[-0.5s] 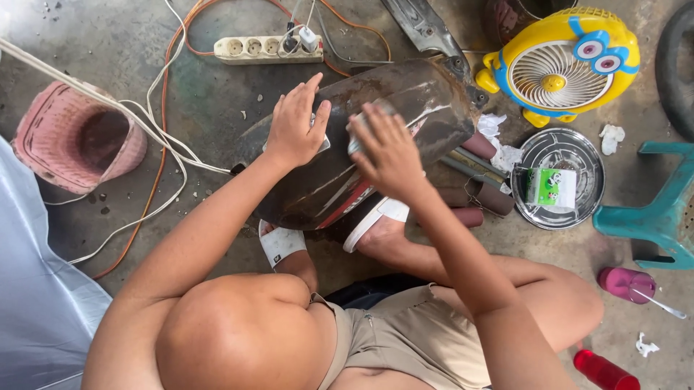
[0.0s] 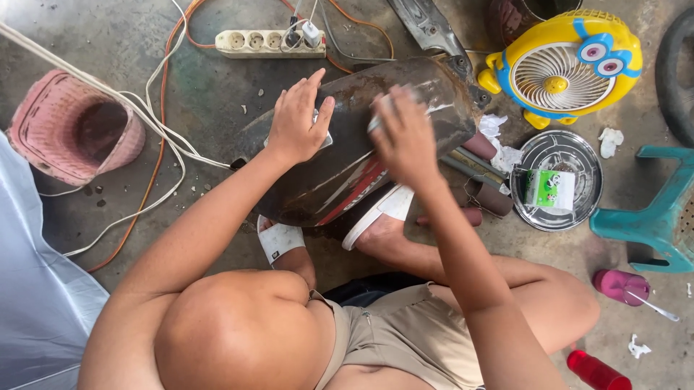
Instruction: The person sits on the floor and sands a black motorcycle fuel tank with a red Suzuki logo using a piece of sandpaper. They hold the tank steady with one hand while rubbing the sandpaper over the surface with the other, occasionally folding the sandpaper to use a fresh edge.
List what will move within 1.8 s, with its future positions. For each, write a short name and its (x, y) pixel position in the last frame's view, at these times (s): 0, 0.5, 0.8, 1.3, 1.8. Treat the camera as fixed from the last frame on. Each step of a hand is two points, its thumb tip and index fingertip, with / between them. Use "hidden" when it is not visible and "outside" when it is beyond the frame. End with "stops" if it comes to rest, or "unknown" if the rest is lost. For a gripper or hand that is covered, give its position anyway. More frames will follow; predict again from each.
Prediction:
folded gray sandpaper: (390, 110) (424, 88) (364, 121) (390, 100) (411, 87)
right hand: (372, 132)/(378, 98) (398, 100)/(409, 73) (355, 134)/(359, 100) (374, 119)/(381, 87) (384, 106)/(397, 76)

